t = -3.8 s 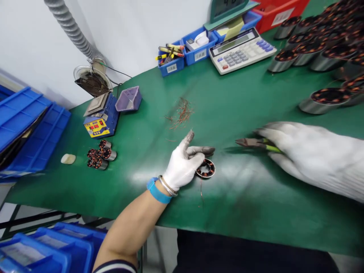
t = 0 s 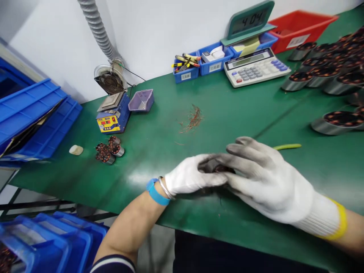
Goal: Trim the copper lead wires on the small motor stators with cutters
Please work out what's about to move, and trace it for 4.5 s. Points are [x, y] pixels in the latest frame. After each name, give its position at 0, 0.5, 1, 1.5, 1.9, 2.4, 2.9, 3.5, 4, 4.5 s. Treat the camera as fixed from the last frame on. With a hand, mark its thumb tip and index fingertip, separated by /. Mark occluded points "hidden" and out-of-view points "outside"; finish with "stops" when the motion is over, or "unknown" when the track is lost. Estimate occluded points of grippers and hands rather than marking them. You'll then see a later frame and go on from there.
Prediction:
copper-wound motor stator: [213, 168] [212, 167] [219, 171] [221, 177] [223, 174] [228, 180] [224, 189] [220, 176] [230, 165] [230, 171]
left hand: [230, 177]/[221, 160] [235, 177]/[220, 154] [229, 174]/[226, 158] [228, 173]/[222, 168] [229, 181]/[229, 167] [236, 204]/[230, 166] [240, 220]/[230, 175] [238, 190]/[222, 159] [231, 183]/[225, 175] [229, 180]/[224, 166]

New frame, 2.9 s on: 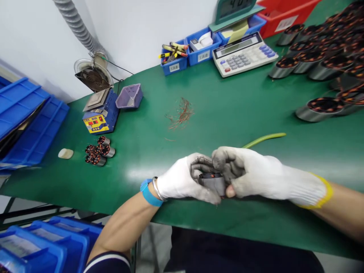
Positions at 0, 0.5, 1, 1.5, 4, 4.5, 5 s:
copper-wound motor stator: [213, 183] [209, 170] [219, 159] [218, 164] outside hidden hidden
copper-wound motor stator: [99, 160] [99, 160] [99, 160] [99, 160] [151, 167] [200, 169] [200, 169]
left hand: [224, 216]/[217, 170] [221, 187]/[209, 155] [217, 178]/[212, 170] [216, 175]/[212, 161] [160, 165]/[150, 160] [213, 188]/[192, 151] [216, 186]/[197, 145]
right hand: [223, 192]/[219, 170] [218, 188]/[207, 153] [226, 163]/[213, 142] [221, 169]/[211, 148] [176, 141]/[174, 128] [214, 162]/[211, 156] unknown

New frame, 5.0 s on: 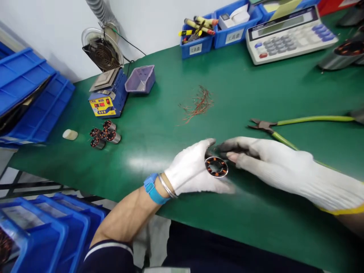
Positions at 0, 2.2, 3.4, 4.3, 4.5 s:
copper-wound motor stator: [216, 167] [216, 164] [221, 166] [224, 171] [219, 169]
left hand: [233, 188]/[213, 140] [229, 180]/[212, 131] [221, 170]/[224, 164] [227, 172]/[224, 169] [227, 177]/[225, 155]

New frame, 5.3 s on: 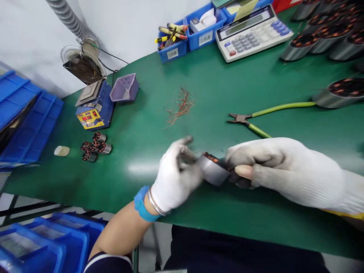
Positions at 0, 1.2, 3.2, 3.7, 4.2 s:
copper-wound motor stator: [214, 169] [206, 169] [205, 179] stops
left hand: [203, 164]/[200, 169] [214, 165]/[207, 157] [205, 162]/[201, 165] [219, 188]/[205, 178] [196, 152]/[192, 157]
right hand: [228, 169]/[245, 181] [217, 173]/[229, 183] [211, 170]/[198, 147] [232, 151]/[221, 132] [202, 188]/[206, 173]

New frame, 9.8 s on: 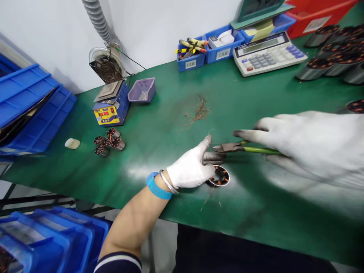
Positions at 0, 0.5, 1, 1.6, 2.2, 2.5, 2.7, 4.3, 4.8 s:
copper-wound motor stator: [218, 176] [218, 176] [217, 176] [217, 176] [223, 178] [229, 174] [226, 168] [232, 170] [233, 171]
left hand: [223, 172]/[210, 137] [212, 166]/[210, 137] [196, 144]/[183, 121] [206, 158]/[200, 132] [233, 176]/[214, 150] [250, 173]/[230, 176] [248, 174]/[235, 168] [258, 193]/[232, 159] [258, 196]/[234, 160]

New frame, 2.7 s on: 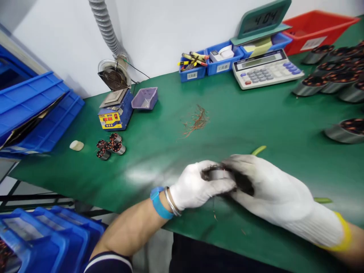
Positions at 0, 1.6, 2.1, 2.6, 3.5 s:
copper-wound motor stator: [220, 178] [224, 181] [225, 182] [222, 177] [207, 168]
left hand: [238, 186]/[227, 179] [245, 206]/[226, 170] [245, 208]/[227, 171] [237, 185]/[225, 163] [230, 185]/[217, 166]
right hand: [233, 184]/[220, 166] [236, 179]/[220, 161] [234, 174]/[222, 162] [239, 190]/[228, 156] unknown

